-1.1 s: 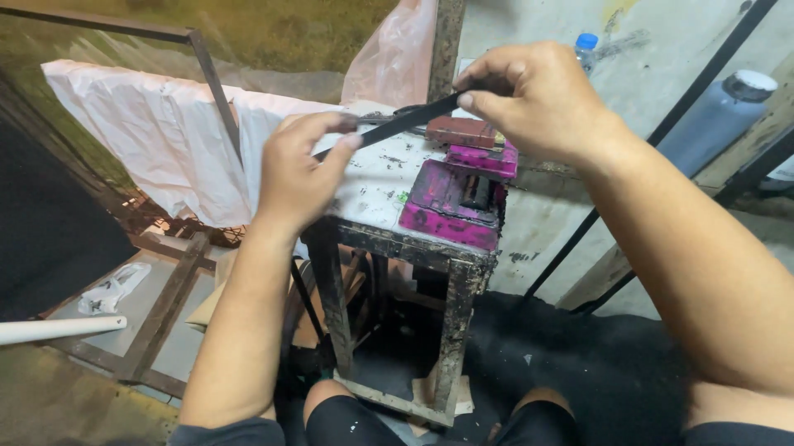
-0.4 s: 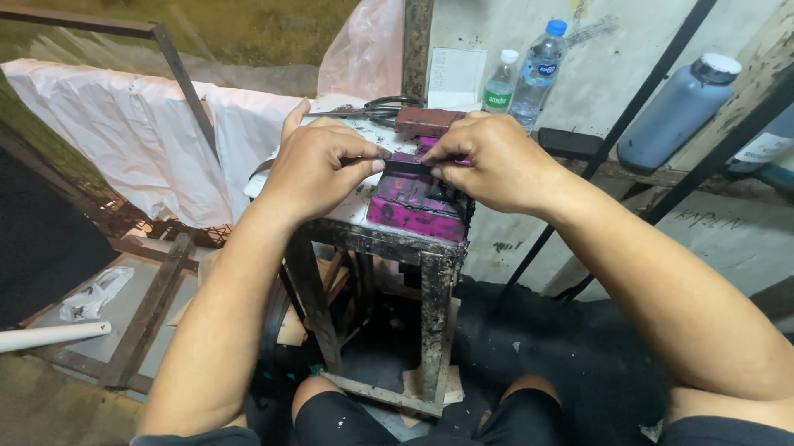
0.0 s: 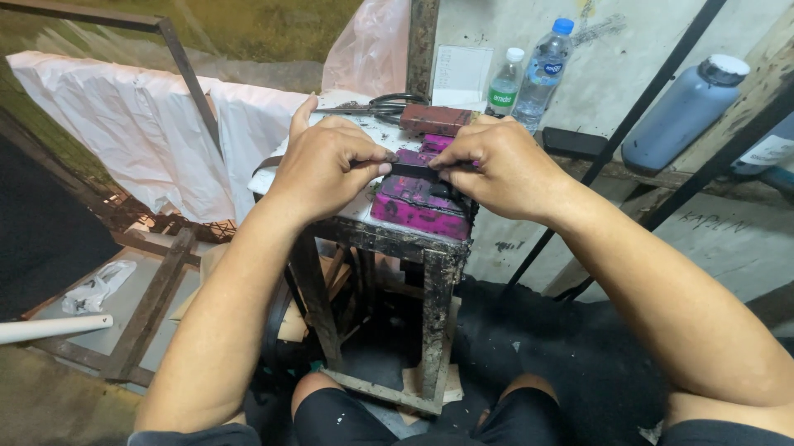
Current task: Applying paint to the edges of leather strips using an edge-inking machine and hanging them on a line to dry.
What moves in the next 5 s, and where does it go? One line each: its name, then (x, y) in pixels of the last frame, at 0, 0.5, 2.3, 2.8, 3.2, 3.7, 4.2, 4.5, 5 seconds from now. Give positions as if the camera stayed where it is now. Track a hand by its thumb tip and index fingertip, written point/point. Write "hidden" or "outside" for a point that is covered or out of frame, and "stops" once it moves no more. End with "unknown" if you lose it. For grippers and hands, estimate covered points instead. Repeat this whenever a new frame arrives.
black leather strip: (412, 172) (417, 171) (263, 228) (306, 238) (321, 230) (398, 279) (431, 302) (451, 305) (487, 315)
right hand: (442, 174)/(436, 167) (461, 164)/(437, 165) (300, 333)/(301, 303) (390, 340)/(389, 329) (432, 323)/(432, 317) (504, 272)/(509, 272) (496, 286)/(503, 286) (483, 304)/(486, 302) (511, 321)/(509, 309)

